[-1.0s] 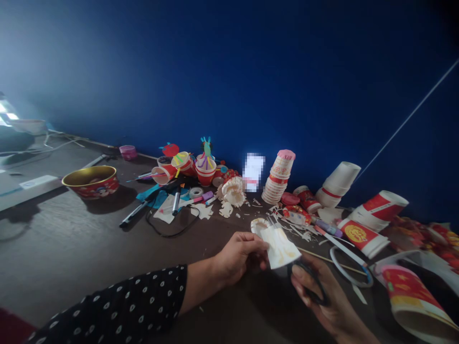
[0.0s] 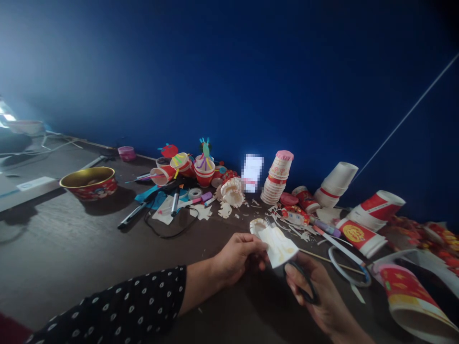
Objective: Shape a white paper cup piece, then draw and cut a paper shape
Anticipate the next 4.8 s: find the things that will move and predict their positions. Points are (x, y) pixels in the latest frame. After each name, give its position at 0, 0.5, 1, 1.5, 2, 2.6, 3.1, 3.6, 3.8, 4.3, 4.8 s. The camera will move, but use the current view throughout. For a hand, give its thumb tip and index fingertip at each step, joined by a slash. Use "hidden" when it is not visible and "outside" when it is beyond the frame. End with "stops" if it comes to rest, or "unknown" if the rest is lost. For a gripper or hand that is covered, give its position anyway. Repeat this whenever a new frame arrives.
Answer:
white paper cup piece: (278, 246) (273, 246) (274, 253) (273, 268) (283, 244) (277, 237) (261, 226) stops
black-handled scissors: (288, 264) (293, 249) (300, 245) (298, 248) (313, 243) (304, 246) (291, 250) (279, 263) stops
left hand: (269, 246)/(264, 254) (266, 245)/(259, 247) (270, 249)/(265, 245) (272, 256)/(273, 254) (286, 269)/(287, 253) (276, 247)/(272, 254) (265, 234)/(260, 240) (260, 232)/(257, 238) (261, 233)/(258, 238) (262, 234)/(259, 240) (262, 232)/(259, 235)
right hand: (285, 265)/(286, 269) (291, 255)/(288, 253) (293, 249)/(290, 242) (288, 256)/(290, 245) (296, 249)/(306, 239) (287, 253)/(297, 241) (280, 259)/(283, 249) (274, 274)/(277, 271) stops

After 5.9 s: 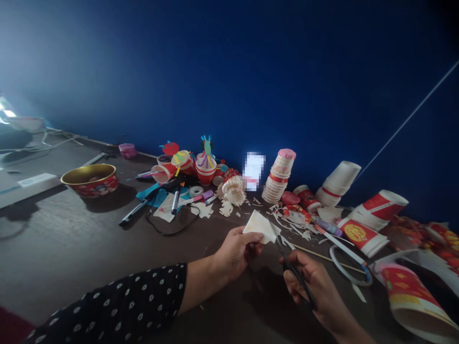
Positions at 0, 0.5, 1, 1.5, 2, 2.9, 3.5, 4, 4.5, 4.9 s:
white paper cup piece: (260, 227) (261, 229) (261, 230) (261, 230) (262, 230) (262, 230) (261, 229) (260, 228) (258, 224) (257, 218)
black-handled scissors: (285, 260) (286, 259) (287, 260) (289, 261) (289, 260) (287, 260) (286, 259) (285, 258) (282, 255) (276, 247)
left hand: (265, 235)/(262, 234) (268, 239)/(265, 240) (266, 238)/(264, 238) (265, 238)/(264, 237) (266, 239)/(264, 239) (268, 239)/(265, 241) (267, 238)/(263, 239) (265, 237)/(263, 237) (262, 232)/(260, 230) (263, 221)/(259, 223)
right hand: (281, 271)/(281, 266) (284, 272)/(282, 265) (289, 271)/(285, 268) (290, 270)/(283, 267) (289, 269)/(284, 268) (284, 267)/(282, 266) (282, 266)/(281, 265) (281, 265)/(280, 265) (278, 262)/(277, 262) (269, 253)/(270, 252)

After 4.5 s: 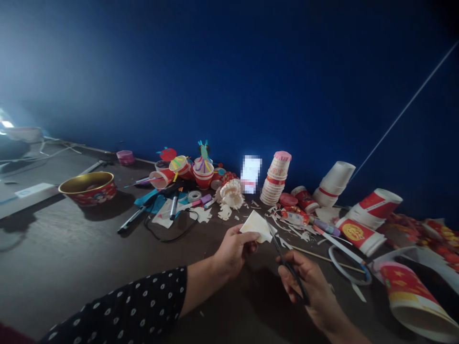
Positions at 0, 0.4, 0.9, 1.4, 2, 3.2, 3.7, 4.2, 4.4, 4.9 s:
white paper cup piece: (257, 226) (255, 220) (249, 205) (249, 205) (252, 208) stops
black-handled scissors: (281, 257) (274, 249) (266, 233) (266, 234) (269, 233) stops
left hand: (261, 234)/(258, 232) (261, 224)/(258, 226) (257, 208)/(253, 210) (258, 213)/(254, 214) (262, 217)/(257, 218) (261, 217)/(255, 219) stops
right hand: (277, 264)/(276, 264) (268, 255)/(269, 254) (259, 235)/(260, 236) (258, 238)/(260, 238) (264, 235)/(262, 237) (265, 236)/(265, 238) stops

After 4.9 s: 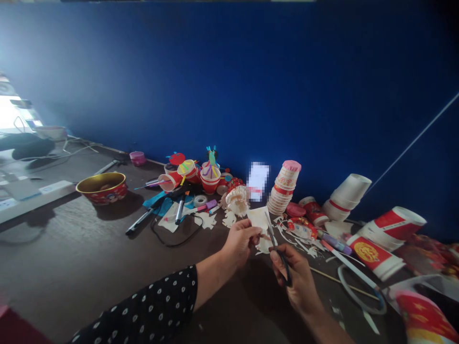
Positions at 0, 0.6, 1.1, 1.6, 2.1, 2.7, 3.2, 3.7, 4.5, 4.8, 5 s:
left hand: (263, 230)/(260, 230) (263, 229)/(259, 230) (263, 227)/(257, 229) (261, 222)/(255, 227) (263, 222)/(255, 228) (264, 223)/(257, 229) (266, 224)/(259, 229) (266, 225)/(259, 228) (262, 224)/(256, 226) (260, 222)/(254, 225) (259, 220)/(253, 223)

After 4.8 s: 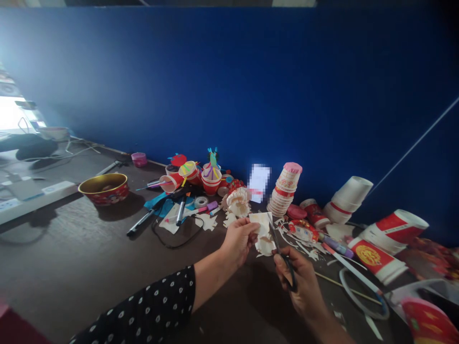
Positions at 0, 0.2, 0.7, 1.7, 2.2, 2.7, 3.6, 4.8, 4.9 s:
white paper cup piece: (260, 223) (260, 222) (259, 220) (259, 226) (259, 226) (259, 225) (258, 225) (263, 231) (264, 231)
left hand: (261, 224)/(255, 227) (260, 222)/(254, 225) (258, 221)/(254, 222) (266, 225)/(262, 230) (267, 225)/(264, 228) (267, 226)/(265, 228) (262, 226)/(261, 226) (263, 224)/(256, 225) (264, 226)/(257, 225)
right hand: (274, 256)/(273, 258) (273, 255)/(273, 258) (274, 256)/(273, 258) (271, 258)/(272, 259) (274, 257)/(274, 259) (276, 258)/(276, 260) (274, 262)/(275, 264) (279, 261)/(279, 262) (281, 262)/(279, 262)

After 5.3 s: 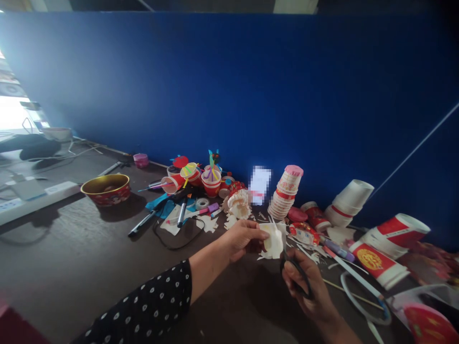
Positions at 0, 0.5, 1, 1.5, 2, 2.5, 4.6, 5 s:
white paper cup piece: (273, 238) (275, 242) (283, 239) (284, 236) (285, 235) (285, 233) hidden (282, 235)
right hand: (285, 262)/(284, 263) (286, 265)/(284, 262) (289, 268)/(282, 261) (287, 266)/(284, 266) (287, 265)/(286, 263) (284, 264)/(283, 264) (279, 263)/(280, 265) (274, 260)/(276, 260)

